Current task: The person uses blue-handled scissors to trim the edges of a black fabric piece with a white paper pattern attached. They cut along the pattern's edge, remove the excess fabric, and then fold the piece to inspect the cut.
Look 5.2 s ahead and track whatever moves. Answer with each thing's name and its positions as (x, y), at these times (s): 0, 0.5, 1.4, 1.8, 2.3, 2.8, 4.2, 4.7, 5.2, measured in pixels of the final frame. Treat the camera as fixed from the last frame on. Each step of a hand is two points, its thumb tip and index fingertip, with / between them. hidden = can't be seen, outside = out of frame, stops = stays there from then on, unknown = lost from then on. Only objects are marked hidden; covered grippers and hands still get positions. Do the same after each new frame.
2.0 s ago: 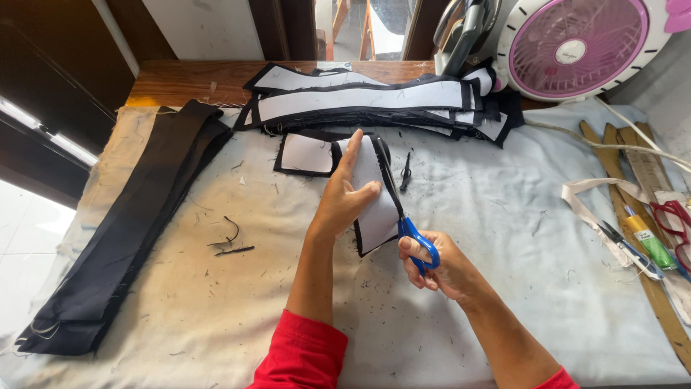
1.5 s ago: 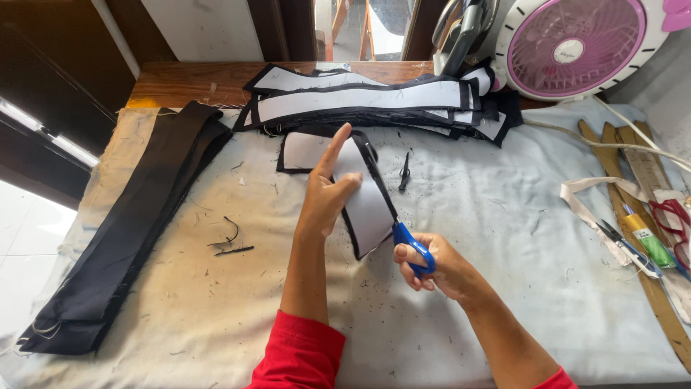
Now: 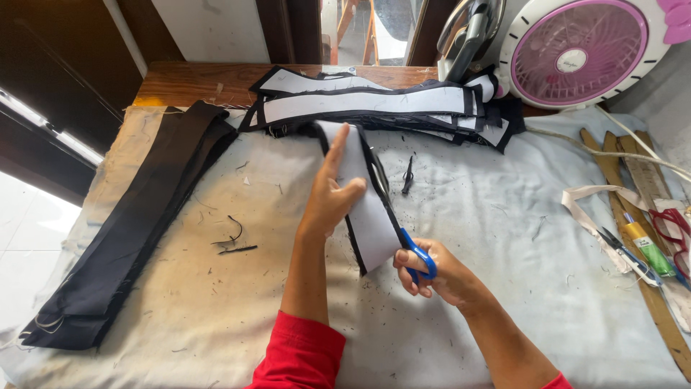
blue-handled scissors: (401, 229) (403, 225) (403, 223) (407, 220) (397, 241) (408, 224) (402, 229) (418, 222) (415, 223)
black fabric piece with white pattern: (354, 178) (343, 197) (359, 220) (355, 212) (343, 198) (377, 201) (373, 205) (392, 210) (390, 209)
left hand: (364, 191)/(345, 131) (329, 178)/(301, 129) (371, 209)/(358, 163) (350, 177)/(336, 138) (335, 167)/(306, 126) (368, 172)/(344, 132) (370, 172)/(363, 141) (392, 184)/(376, 136) (389, 185)/(374, 135)
right hand: (397, 256)/(399, 272) (403, 249)/(399, 268) (406, 242)/(401, 265) (407, 232)/(395, 257) (402, 276)/(405, 281) (407, 252)/(403, 269) (396, 256)/(404, 272) (404, 244)/(406, 263) (401, 247)/(408, 264)

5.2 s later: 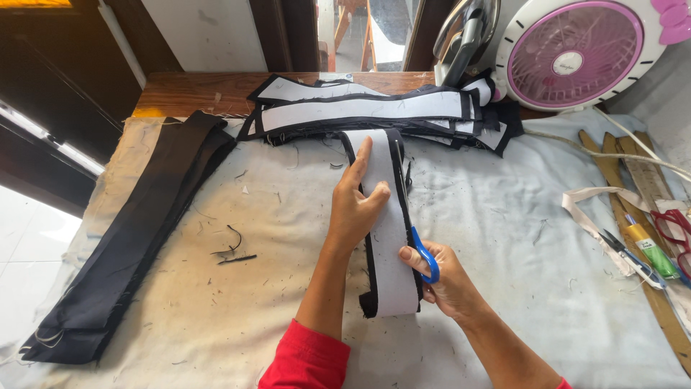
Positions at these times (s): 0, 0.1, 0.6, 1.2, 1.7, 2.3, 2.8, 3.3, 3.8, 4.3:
blue-handled scissors: (413, 229) (414, 229) (417, 232) (419, 227) (410, 230) (413, 229) (411, 230) (418, 227) (416, 226) (429, 217)
black fabric piece with white pattern: (388, 216) (389, 216) (391, 221) (393, 224) (382, 227) (389, 234) (388, 235) (395, 250) (395, 250) (403, 260)
left hand: (387, 192)/(370, 142) (384, 187)/(370, 144) (378, 194)/(373, 146) (385, 197)/(380, 149) (374, 179)/(369, 155) (373, 199)/(370, 146) (373, 192)/(365, 145) (384, 200)/(383, 150) (382, 198)/(380, 149) (398, 211)/(404, 157)
right hand: (401, 253)/(408, 271) (401, 253)/(409, 271) (405, 255)/(407, 271) (407, 250)/(427, 269) (399, 258)/(420, 275) (403, 255)/(416, 272) (397, 257)/(416, 274) (408, 251)/(423, 268) (403, 251)/(412, 267) (417, 243)/(421, 263)

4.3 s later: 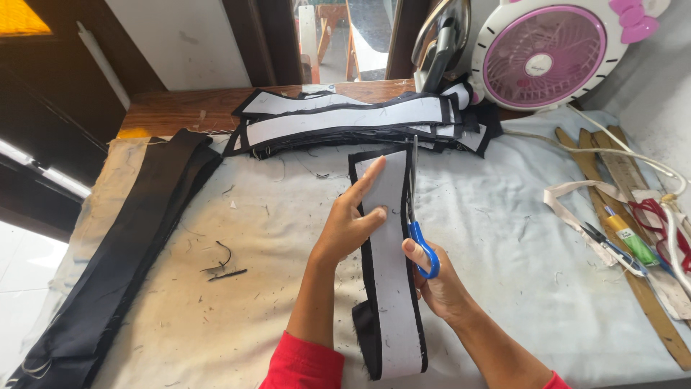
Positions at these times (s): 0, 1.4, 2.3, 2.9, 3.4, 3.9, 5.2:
blue-handled scissors: (413, 221) (495, 186) (476, 195) (394, 225) (392, 233) (394, 244) (390, 246)
black fabric piece with white pattern: (390, 265) (412, 290) (334, 241) (313, 237) (310, 236) (282, 238) (275, 241)
left hand: (382, 217)/(385, 164) (431, 254)/(426, 184) (469, 285)/(432, 242) (351, 175)/(359, 176) (347, 172)/(353, 173) (325, 177)/(330, 183) (324, 179)/(328, 187)
right hand: (404, 247)/(409, 267) (459, 210)/(465, 219) (442, 218)/(443, 226) (396, 254)/(394, 269) (393, 261)/(396, 277) (399, 276)/(411, 286) (397, 281)/(409, 289)

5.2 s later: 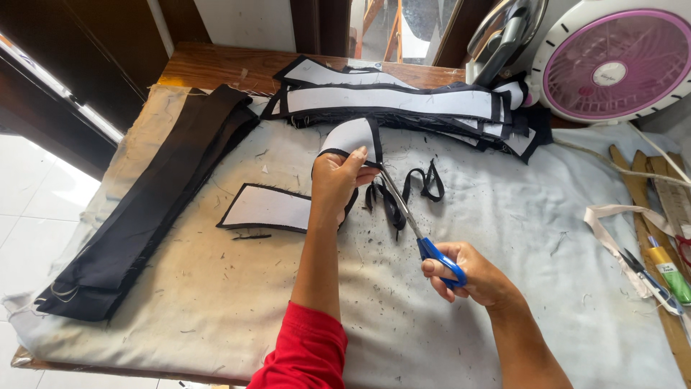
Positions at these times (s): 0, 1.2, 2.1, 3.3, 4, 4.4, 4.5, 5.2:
blue-handled scissors: (419, 236) (423, 223) (425, 222) (429, 220) (433, 217) (433, 217) (431, 217) (438, 214)
black fabric piece with white pattern: (306, 210) (334, 211) (336, 212) (339, 213) (344, 215) stops
left hand: (366, 156)/(367, 165) (388, 157)/(389, 158) (395, 159)/(394, 158) (406, 161)/(400, 157) (418, 169)/(412, 163) (421, 172)/(415, 166) (417, 172)/(409, 164) (430, 177)/(417, 173)
right hand: (421, 271)/(430, 281) (420, 254)/(418, 265) (420, 251)/(427, 269) (421, 249)/(425, 267) (424, 248)/(422, 262) (426, 245)/(424, 262) stops

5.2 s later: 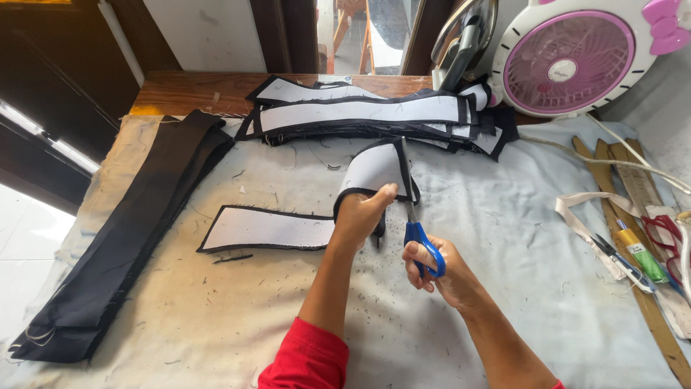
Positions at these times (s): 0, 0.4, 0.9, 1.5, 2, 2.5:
blue-handled scissors: (412, 219) (411, 220) (413, 219) (418, 215) (464, 195) (503, 203)
black fabric piece with white pattern: (326, 230) (325, 228) (327, 229) (329, 229) (325, 229) (339, 223)
left hand: (400, 185)/(390, 181) (400, 190)/(390, 187) (399, 202)/(388, 206) (414, 200)/(395, 203) (405, 203)/(393, 202) (451, 230)/(429, 240)
right hand: (405, 247)/(406, 265) (404, 248)/(408, 268) (406, 245)/(408, 264) (409, 242)/(409, 262) (452, 230)/(459, 234) (472, 213)/(460, 215)

